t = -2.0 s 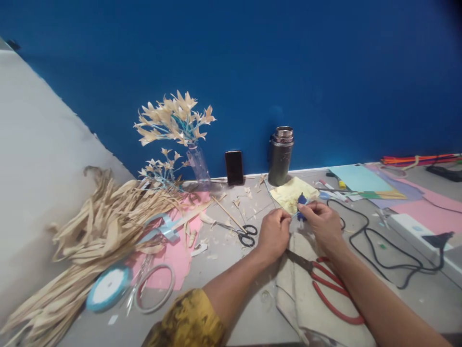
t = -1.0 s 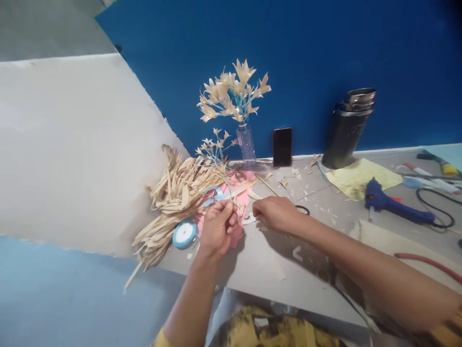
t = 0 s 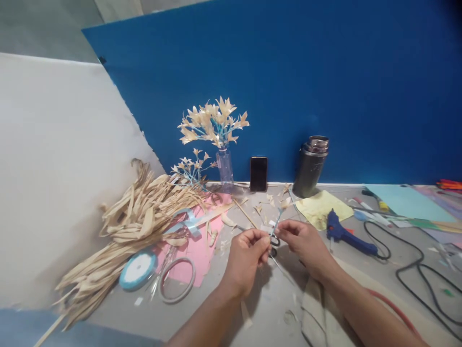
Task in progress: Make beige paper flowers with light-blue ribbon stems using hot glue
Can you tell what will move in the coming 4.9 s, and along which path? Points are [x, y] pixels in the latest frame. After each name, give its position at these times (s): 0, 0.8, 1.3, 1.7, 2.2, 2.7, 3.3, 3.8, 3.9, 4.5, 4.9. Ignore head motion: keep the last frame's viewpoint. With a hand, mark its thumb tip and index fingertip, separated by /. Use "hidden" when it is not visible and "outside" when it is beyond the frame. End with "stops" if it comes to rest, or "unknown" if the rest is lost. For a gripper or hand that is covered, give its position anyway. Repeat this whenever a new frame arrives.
beige flower with blue-wrapped stem: [279, 217] [277, 215] [278, 216] [279, 213] [265, 212] [263, 214] [253, 217] [265, 217] [266, 218] [260, 219] [262, 219]
left hand: [272, 236]/[268, 242] [275, 231]/[267, 237] [279, 238]/[273, 236] [270, 229]/[267, 229] [268, 226]/[269, 232] [270, 231]/[269, 234] [264, 238]/[261, 243] [267, 232]/[268, 233] [265, 230]/[268, 229] [268, 236]/[265, 238] [267, 241]/[262, 243]
right hand: [273, 229]/[276, 232] [276, 234]/[273, 237] [279, 231]/[285, 238] [283, 229]/[290, 236] [274, 237]/[271, 238] [275, 244]/[278, 253] [274, 251]/[276, 258] [274, 247]/[277, 256] [274, 247]/[277, 256] [273, 253]/[277, 260] [274, 253]/[277, 260]

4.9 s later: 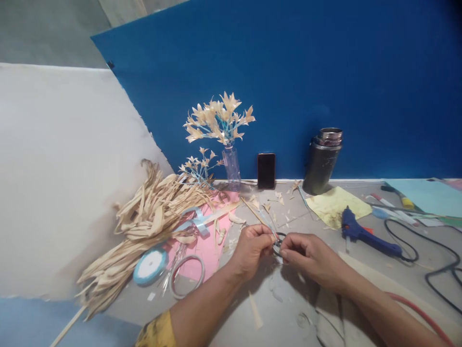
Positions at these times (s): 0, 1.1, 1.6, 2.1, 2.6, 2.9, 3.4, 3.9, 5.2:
beige flower with blue-wrapped stem: [271, 218] [323, 210] [325, 215] [356, 205] [323, 180] [310, 171] [295, 190] [289, 194] [289, 194]
left hand: [277, 240]/[272, 243] [258, 234]/[255, 242] [217, 226]/[216, 237] [301, 303]/[305, 324] [257, 301]/[271, 311] [269, 273]/[277, 284] [279, 250]/[282, 259] [279, 247]/[283, 256] [246, 212]/[246, 232]
right hand: [284, 253]/[288, 260] [326, 201]/[321, 206] [330, 203]/[323, 203] [365, 193]/[360, 193] [311, 182]/[312, 189] [297, 175]/[301, 185] [304, 186]/[303, 186] [295, 178]/[300, 185] [290, 233]/[293, 241]

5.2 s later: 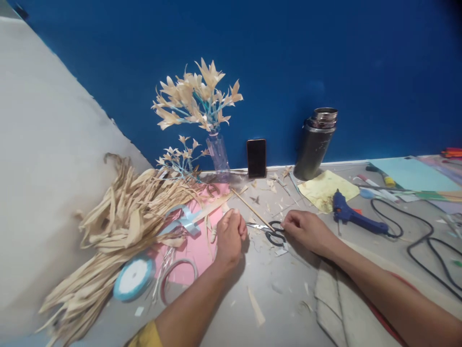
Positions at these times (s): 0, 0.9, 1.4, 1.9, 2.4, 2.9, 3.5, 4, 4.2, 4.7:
beige flower on thin wire stem: [258, 202] [270, 185] [268, 185] [262, 185] [266, 183] [253, 201] [256, 210] [269, 212] [277, 216] [266, 205]
left hand: [239, 209]/[241, 229] [274, 242]/[277, 241] [269, 241]/[271, 239] [271, 249]/[273, 245] [259, 212]/[265, 213] [274, 207]/[271, 209] [279, 216]/[276, 222] [283, 218]/[282, 230] [285, 226]/[286, 236] [270, 215]/[270, 225]
right hand: [285, 224]/[288, 231] [294, 222]/[295, 227] [293, 223]/[294, 225] [294, 222]/[294, 225] [295, 217]/[295, 222] [291, 248]/[296, 250] [294, 260]/[289, 254] [293, 258]/[292, 256] [290, 252]/[289, 253] [305, 205]/[305, 214]

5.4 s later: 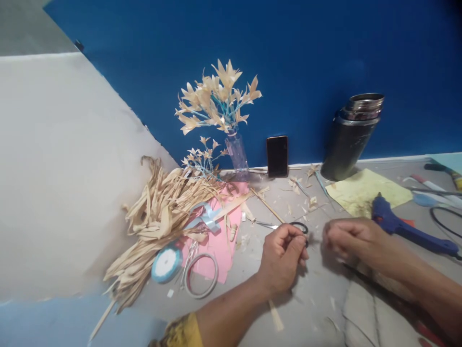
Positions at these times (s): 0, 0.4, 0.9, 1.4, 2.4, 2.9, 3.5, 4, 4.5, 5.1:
blue hot glue gun: [406, 228] [406, 228] [406, 228] [406, 228] [406, 228] [406, 228] [406, 228] [406, 228] [398, 223] [389, 218]
beige flower on thin wire stem: [308, 214] [296, 210] [293, 208] [295, 212] [284, 226] [284, 226] hidden hidden hidden hidden
short light-blue ribbon piece: [209, 218] [209, 218] [209, 218] [209, 218] [208, 220] [199, 227] [317, 220] [322, 235] [316, 226] [332, 187]
left hand: [306, 235]/[304, 241] [300, 229]/[298, 234] [298, 224]/[298, 233] [304, 233]/[300, 237] [202, 222]/[203, 227] [186, 215]/[190, 218] [301, 247]/[303, 260] [306, 249]/[302, 263] [332, 222]/[321, 221] [345, 190]/[334, 191]
right hand: [321, 227]/[329, 244] [319, 226]/[332, 238] [315, 226]/[317, 237] [312, 232]/[318, 244] [308, 246]/[310, 254] [309, 247]/[313, 256] [318, 234]/[312, 235] [328, 214]/[333, 230] [374, 196]/[365, 205] [401, 232]/[395, 216]

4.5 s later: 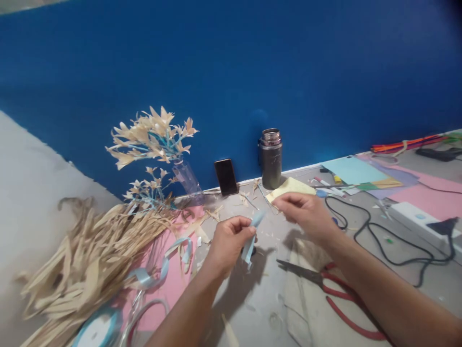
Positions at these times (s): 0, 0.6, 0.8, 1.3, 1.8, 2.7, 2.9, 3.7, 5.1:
blue hot glue gun: [309, 215] [306, 214] [308, 212] [330, 188] [315, 199] [308, 189] [306, 191] [299, 183] [299, 199]
short light-blue ribbon piece: [252, 234] [269, 198] [269, 197] [272, 189] [277, 199] [276, 192] [278, 191] [277, 190] [209, 212]
left hand: [259, 228]/[255, 229] [276, 199]/[269, 201] [274, 198]/[271, 199] [275, 195]/[272, 198] [279, 202]/[278, 204] [272, 196]/[273, 198] [271, 197]/[272, 199] [272, 197]/[270, 193] [215, 215]/[210, 215]
right hand: [277, 201]/[278, 209] [314, 223]/[310, 211] [319, 221]/[311, 212] [325, 194]/[320, 203] [313, 206]/[308, 213] [304, 194]/[300, 202] [303, 196]/[302, 204] [294, 186]/[300, 198] [301, 210]/[301, 213]

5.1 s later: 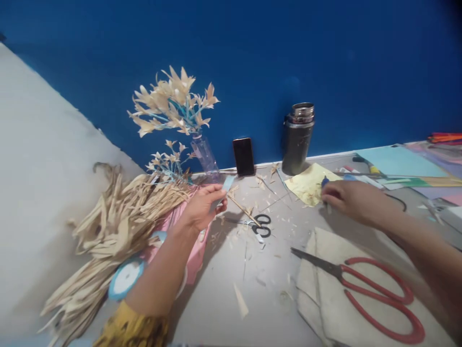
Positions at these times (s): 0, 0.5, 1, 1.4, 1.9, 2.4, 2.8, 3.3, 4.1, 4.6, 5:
blue hot glue gun: [326, 185] [331, 199] stops
beige flower on thin wire stem: hidden hidden [253, 210] [238, 204] [239, 203] [239, 203] [240, 203] [241, 204] [236, 209] stops
short light-blue ribbon piece: [225, 188] [221, 209] [225, 216] [229, 218] [235, 217] [235, 218] [236, 220] stops
left hand: [231, 191]/[226, 191] [227, 210]/[223, 208] [229, 214]/[228, 212] [235, 215]/[237, 213] [239, 220]/[243, 216] [241, 218]/[243, 214] [242, 218]/[243, 212] [244, 221]/[244, 218] [236, 217]/[233, 218] stops
right hand: [324, 198]/[324, 201] [244, 240]/[256, 244] [256, 213]/[258, 219] [239, 224]/[240, 228] [246, 222]/[247, 226] [246, 222]/[247, 225] [239, 221]/[245, 225] [237, 221]/[245, 226] [236, 231]/[241, 235] stops

